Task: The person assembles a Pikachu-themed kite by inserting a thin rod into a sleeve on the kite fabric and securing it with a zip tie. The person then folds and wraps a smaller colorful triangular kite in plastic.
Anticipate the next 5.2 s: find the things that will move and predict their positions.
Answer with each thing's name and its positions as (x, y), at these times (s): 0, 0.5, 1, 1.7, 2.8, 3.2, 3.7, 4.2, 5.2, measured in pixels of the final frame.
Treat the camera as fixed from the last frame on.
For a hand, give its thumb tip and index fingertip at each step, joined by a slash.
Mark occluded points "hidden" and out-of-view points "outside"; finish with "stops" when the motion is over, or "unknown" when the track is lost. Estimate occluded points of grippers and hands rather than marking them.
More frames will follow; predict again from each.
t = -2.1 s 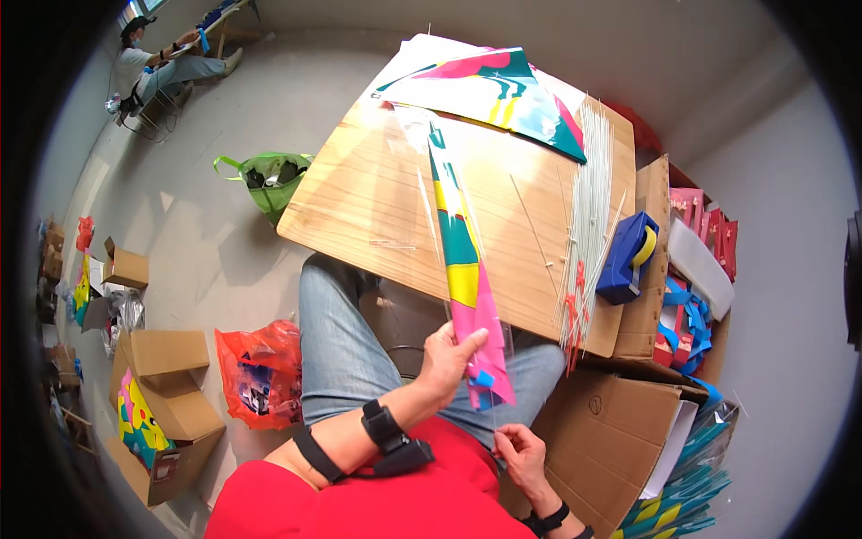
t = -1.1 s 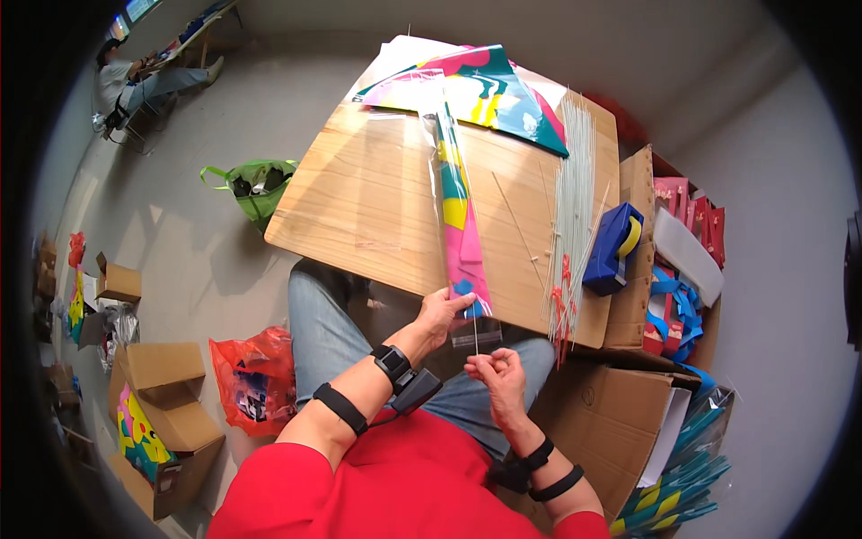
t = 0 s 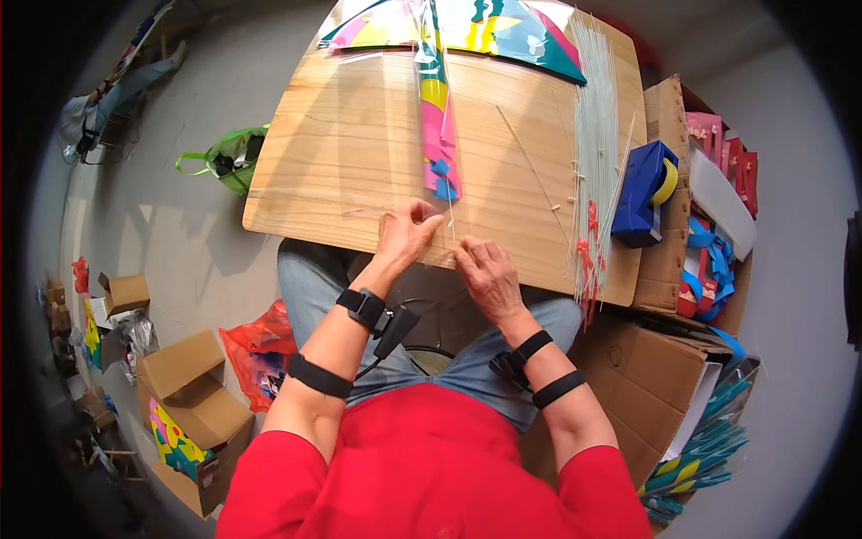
left hand: (432, 218)/(426, 208) (421, 239)/(442, 220) (424, 237)/(442, 222) (425, 237)/(445, 219) (416, 242)/(440, 218) (413, 248)/(427, 219) (399, 273)/(415, 235) (411, 259)/(412, 252) (415, 242)/(407, 248)
right hand: (462, 268)/(460, 252) (454, 293)/(457, 275) (439, 269)/(440, 260) (429, 263)/(433, 259) (507, 345)/(501, 326) (486, 249)/(472, 228) (471, 272)/(460, 225) (468, 251)/(469, 244) (464, 246)/(471, 249)

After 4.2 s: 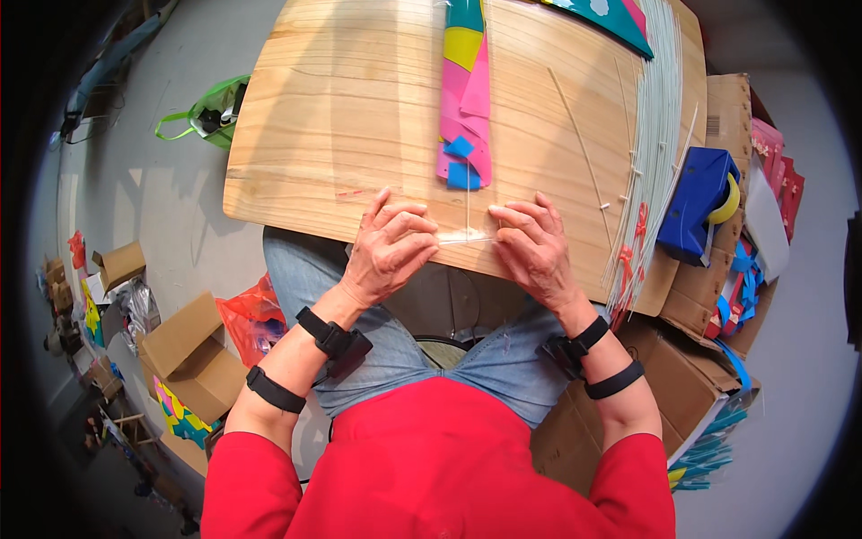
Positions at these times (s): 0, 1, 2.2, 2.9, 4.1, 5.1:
folded colorful kite in clear plastic sleeve: (463, 59) (470, 60) (471, 60) (478, 91) outside hidden
left hand: (430, 249)/(432, 243) (436, 230)/(426, 237) (432, 228)/(407, 221) (430, 300)/(461, 274) (634, 472)/(704, 456) (435, 216)/(431, 175)
right hand: (499, 244)/(502, 238) (494, 238)/(503, 243) (495, 237)/(512, 237) (463, 308)/(478, 267) unknown

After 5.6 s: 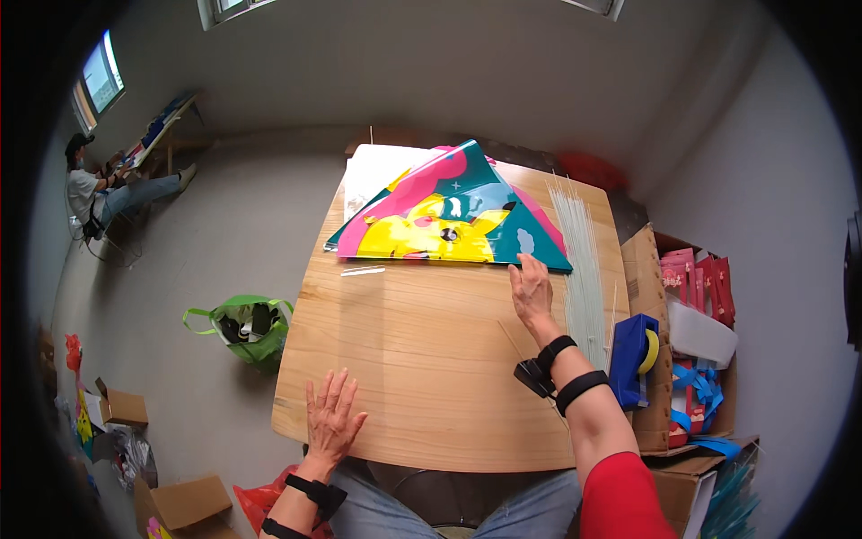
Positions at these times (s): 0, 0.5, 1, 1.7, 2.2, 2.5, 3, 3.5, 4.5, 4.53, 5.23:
Pikachu kite sheet: (447, 216) (447, 219) (442, 220) (436, 220) (460, 345) (445, 449) (387, 480) (395, 495) (507, 538) outside (485, 529)
left hand: (365, 416)/(356, 387) (381, 415)/(376, 382) unknown
right hand: (508, 268)/(519, 256) (524, 249)/(531, 243) (535, 203)/(532, 220) (522, 203)/(522, 205) (545, 428)/(542, 417) (589, 461)/(539, 448) (467, 465)/(458, 473) (633, 417)/(579, 407) (584, 507)/(578, 491) (577, 507)/(577, 490) (658, 452)/(642, 450)

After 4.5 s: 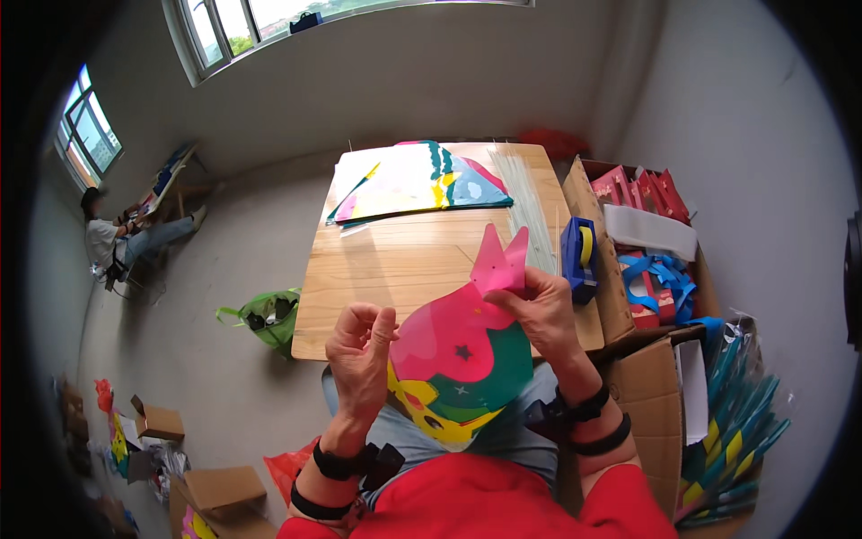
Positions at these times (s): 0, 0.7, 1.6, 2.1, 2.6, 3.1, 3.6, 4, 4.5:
Pikachu kite sheet: (455, 357) (428, 341) (444, 341) (508, 332) (494, 362) (443, 311) (424, 258) (427, 269) (373, 262)
empty clear plastic sleeve: (366, 269) (366, 269) (366, 269) (364, 276) (348, 290) (339, 246) stops
left hand: (397, 311)/(395, 318) (328, 391)/(331, 394) (289, 459)/(294, 463) (378, 304)/(360, 283) (354, 341)/(343, 312) (384, 341)/(423, 335) (407, 321)/(420, 320) (393, 318)/(401, 326) (319, 288)/(323, 290)
right hand: (486, 293)/(486, 286) (547, 250)/(538, 256) (603, 143)/(591, 149) (733, 180)/(721, 166) (700, 189)/(682, 171) (529, 106)/(512, 115) (482, 68)/(465, 77) (515, 75)/(494, 79) (480, 197)/(482, 201)

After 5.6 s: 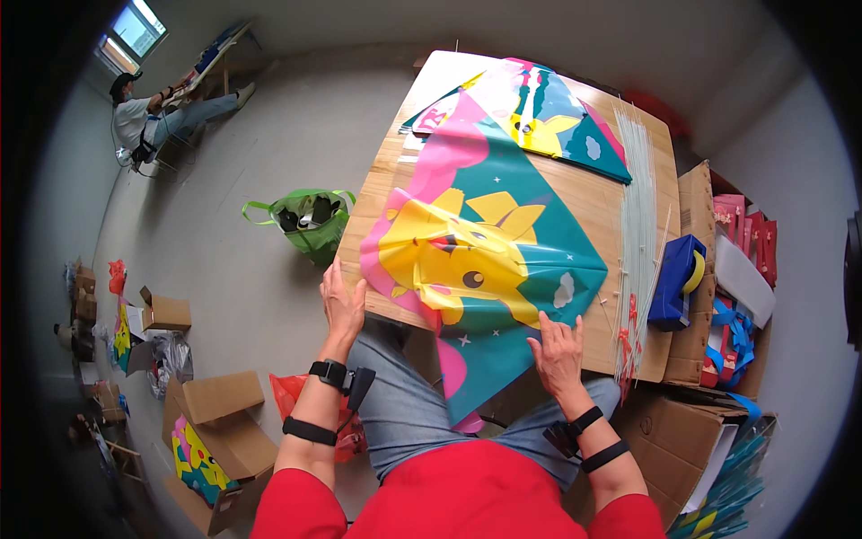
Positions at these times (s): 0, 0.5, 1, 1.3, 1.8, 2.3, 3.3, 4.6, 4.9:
Pikachu kite sheet: (471, 256) (480, 251) (484, 270) (485, 265) (479, 268) (488, 268) (480, 267) (487, 254) (489, 254)
left hand: (370, 284)/(344, 258) (390, 271)/(381, 269) (436, 293)/(428, 255) (470, 322)/(475, 287) unknown
right hand: (526, 343)/(540, 312) (535, 334)/(552, 300) (532, 338)/(549, 314) (506, 326)/(528, 304) (513, 237)/(516, 210) (436, 295)/(445, 251) (425, 282)/(431, 240) (577, 321)/(588, 307) (613, 326)/(615, 334)

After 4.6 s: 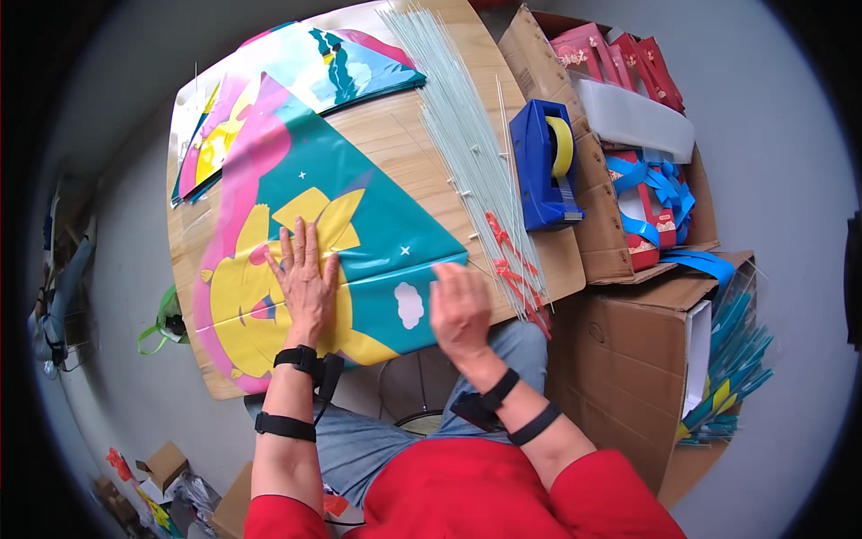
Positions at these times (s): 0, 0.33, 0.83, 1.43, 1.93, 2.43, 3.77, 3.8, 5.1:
right hand: (438, 284)/(441, 262) (493, 257)/(501, 265) (411, 320)/(435, 267) (418, 287)/(440, 236) (383, 310)/(385, 258) (512, 251)/(513, 249) (520, 227)/(521, 231) (522, 228)/(522, 231) (523, 290)/(525, 293)

